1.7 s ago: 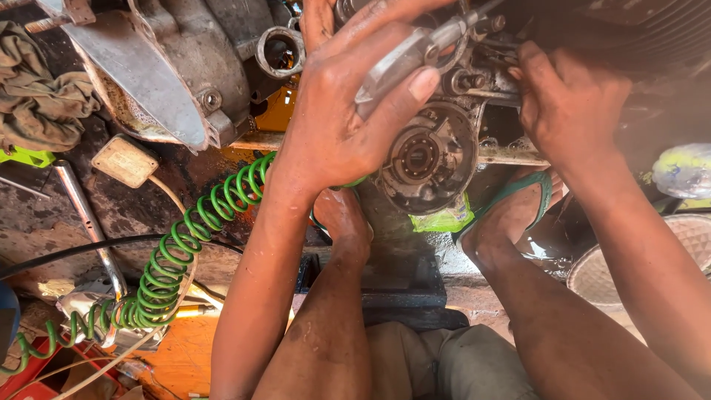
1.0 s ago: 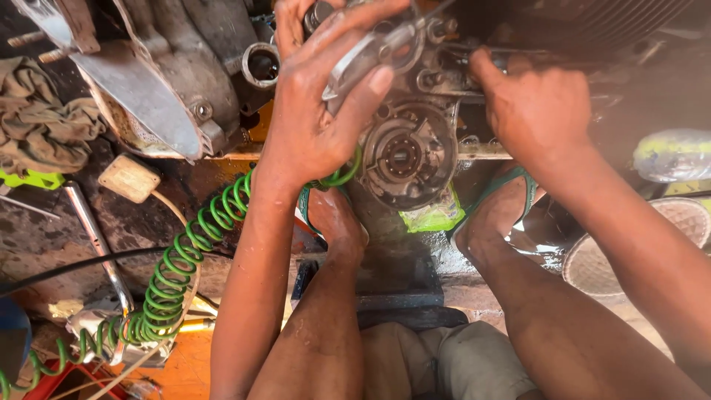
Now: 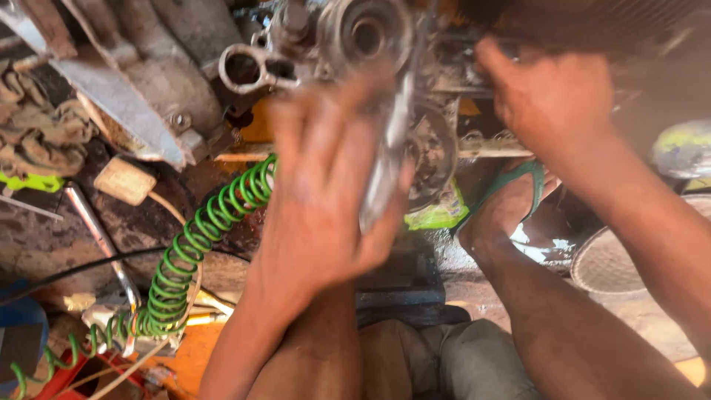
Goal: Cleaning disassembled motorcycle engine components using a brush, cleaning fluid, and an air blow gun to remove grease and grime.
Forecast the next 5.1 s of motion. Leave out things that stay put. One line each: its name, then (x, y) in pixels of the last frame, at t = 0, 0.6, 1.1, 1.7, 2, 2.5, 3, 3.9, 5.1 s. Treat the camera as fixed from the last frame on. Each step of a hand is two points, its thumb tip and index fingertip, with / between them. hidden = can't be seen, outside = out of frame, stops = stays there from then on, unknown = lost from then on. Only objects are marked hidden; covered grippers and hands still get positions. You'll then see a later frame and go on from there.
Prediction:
metal air blow gun: (394, 139) (416, 188) (398, 198) (410, 205) (413, 194) (413, 157) (410, 148) (410, 140) (417, 139)
small cleaning brush: hidden hidden (484, 43) (489, 49) (487, 58) (489, 69) (475, 65) (472, 55) (476, 58)
left hand: (406, 163)/(391, 123) (438, 213)/(417, 192) (433, 229)/(415, 195) (442, 230)/(417, 191) (444, 213)/(420, 182) (444, 177)/(416, 156) (443, 158)/(418, 149) (441, 146)/(412, 145) (445, 147)/(423, 142)
right hand: (503, 72)/(492, 52) (505, 57)/(513, 53) (505, 66)/(513, 54) (502, 70)/(513, 55) (501, 74)/(511, 60) (500, 100)/(500, 79) (495, 88)/(487, 63) (491, 73)/(485, 50) (480, 80)/(480, 55)

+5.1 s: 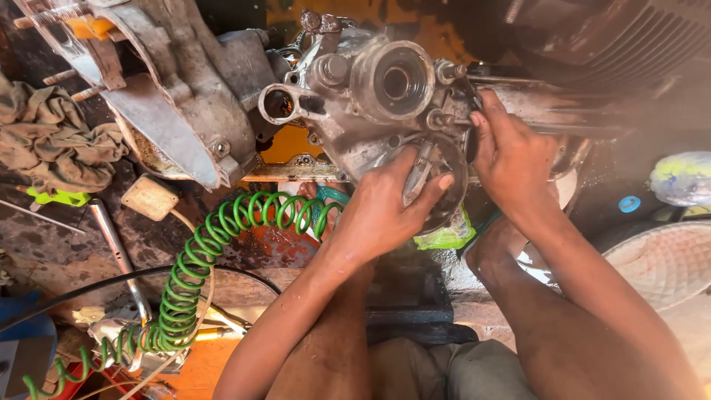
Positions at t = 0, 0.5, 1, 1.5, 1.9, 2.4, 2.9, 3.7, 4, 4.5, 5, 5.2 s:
metal air blow gun: (420, 169) (415, 173) (431, 147) (433, 160) (414, 173) (413, 174) (413, 170) (417, 170) (414, 168) (417, 168) (416, 164) (412, 163)
small cleaning brush: (473, 98) (517, 120) (498, 186) (497, 153) (472, 105) (467, 107) (483, 109) (480, 104) (469, 99) (475, 98) (480, 89) (490, 86)
left hand: (445, 178)/(425, 172) (445, 182)/(420, 173) (451, 171)/(433, 134) (448, 179)/(428, 159) (433, 190)/(419, 167) (441, 180)/(425, 160) (442, 178)/(425, 166) (444, 176)/(422, 169) (442, 174)/(421, 168) (447, 175)/(421, 173) (446, 169)/(424, 163) (444, 166)/(424, 153)
right hand: (477, 117)/(477, 95) (519, 138)/(523, 116) (492, 201)/(512, 219) (498, 170)/(504, 148) (477, 121)/(468, 98) (474, 124)/(469, 98) (478, 118)/(477, 91) (480, 116)/(474, 90) (482, 118)/(474, 88) (482, 113)/(478, 90) (485, 95)/(492, 90) (505, 93)/(509, 97)

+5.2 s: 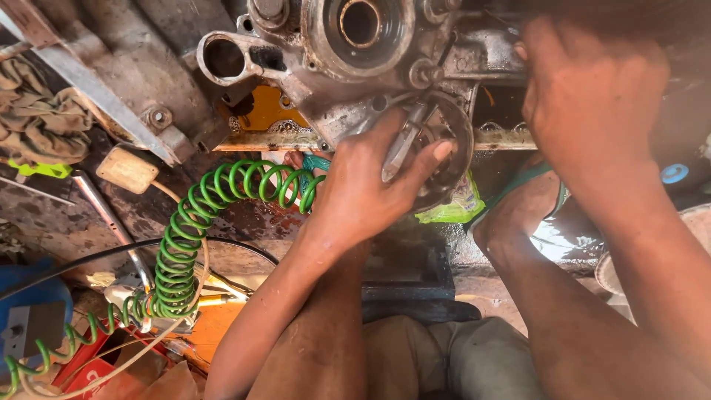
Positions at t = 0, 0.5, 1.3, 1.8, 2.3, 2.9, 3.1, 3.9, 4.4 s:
metal air blow gun: (404, 140) (404, 136) (415, 135) (415, 135) (414, 133) (416, 129) (416, 125) (408, 133) (415, 137)
left hand: (443, 145)/(421, 125) (437, 145)/(409, 142) (455, 141)/(429, 121) (461, 141)/(439, 107) (460, 138)/(438, 113) (461, 138)/(437, 115) (459, 135)/(438, 101) (445, 139)/(416, 137) (457, 143)/(430, 124)
right hand: (533, 41)/(538, 47) (531, 28)/(530, 40) (535, 35)/(525, 31) (506, 23)/(510, 12) (543, 29)/(531, 22) (516, 10)/(512, 6) (518, 11)/outside (523, 29)/(536, 34) (508, 24)/(512, 26)

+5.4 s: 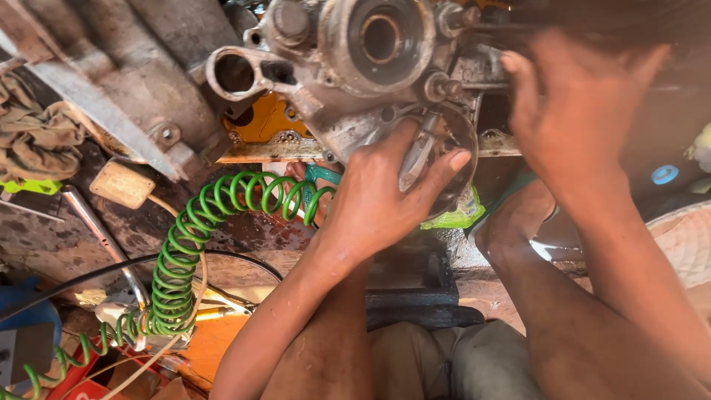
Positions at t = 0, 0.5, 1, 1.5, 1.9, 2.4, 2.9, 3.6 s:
metal air blow gun: (420, 150) (418, 162) (412, 160) (416, 154) (430, 163) (429, 159) (427, 149) (426, 146)
left hand: (460, 156)/(428, 152) (450, 173)/(429, 164) (448, 184)/(419, 150) (452, 184)/(418, 132) (472, 203)/(430, 125) (474, 194)/(429, 162) (469, 180)/(427, 143) (470, 176)/(420, 153)
right hand: (515, 55)/(530, 70) (590, 190)/(597, 183) (575, 201)/(582, 195) (562, 200)/(568, 196) (566, 189)/(573, 176) (558, 60)/(562, 42) (554, 64)/(551, 18) (557, 43)/(559, 7)

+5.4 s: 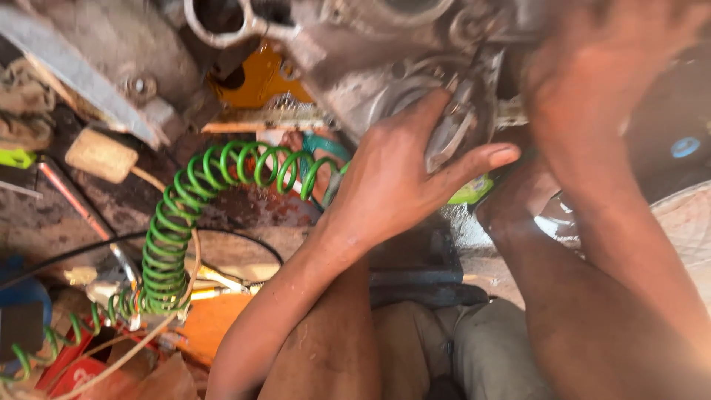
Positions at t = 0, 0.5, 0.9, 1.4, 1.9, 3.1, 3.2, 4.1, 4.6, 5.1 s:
metal air blow gun: (451, 124) (454, 125) (452, 117) (453, 118) (454, 113) (452, 114) (454, 114) (438, 131) (445, 132) (443, 123)
small cleaning brush: hidden hidden hidden hidden hidden hidden hidden hidden (566, 93) (559, 15)
left hand: (504, 153)/(437, 136) (511, 150)/(449, 131) (510, 148)/(449, 126) (515, 145)/(459, 118) (515, 143)/(452, 122) (506, 151)/(444, 121) (504, 156)/(439, 126) (488, 178)/(447, 97) (514, 163)/(470, 113) (505, 153)/(461, 122)
right hand: (573, 18)/outside (547, 21)/outside unknown

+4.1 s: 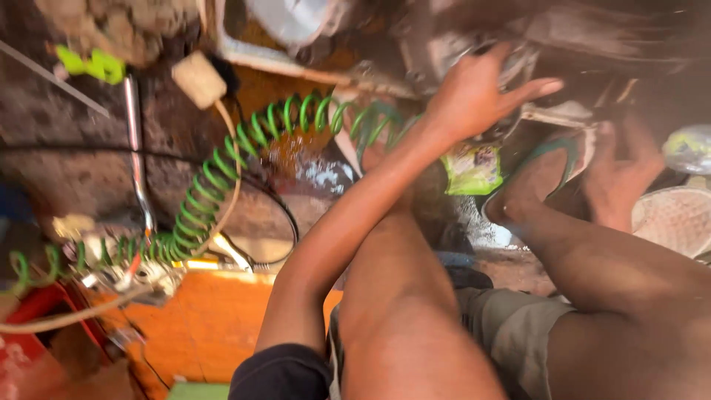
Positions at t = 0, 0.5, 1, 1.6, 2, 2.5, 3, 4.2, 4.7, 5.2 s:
metal air blow gun: (511, 69) (529, 52) (517, 61) (511, 58) (520, 54) (513, 56) (508, 60) (515, 52) stops
small cleaning brush: hidden (592, 66) (589, 16) (574, 1) (560, 10) outside (554, 8) (556, 24) (559, 19) (553, 23)
left hand: (555, 87)/(513, 56) (578, 69)/(539, 54) (559, 86)/(524, 70) (548, 83)/(518, 70) (560, 76)/(522, 70) (547, 83)/(520, 71) (543, 88)/(520, 70) (556, 72)/(520, 62) stops
right hand: (612, 122)/(608, 126) (592, 76)/(589, 45) (593, 30)/(581, 17) (583, 27)/(561, 20) (572, 27)/(551, 24) (589, 24)/(562, 27) (561, 29)/(550, 29) (555, 33)/(564, 47) (556, 28)/(562, 47) (554, 35)/(564, 45)

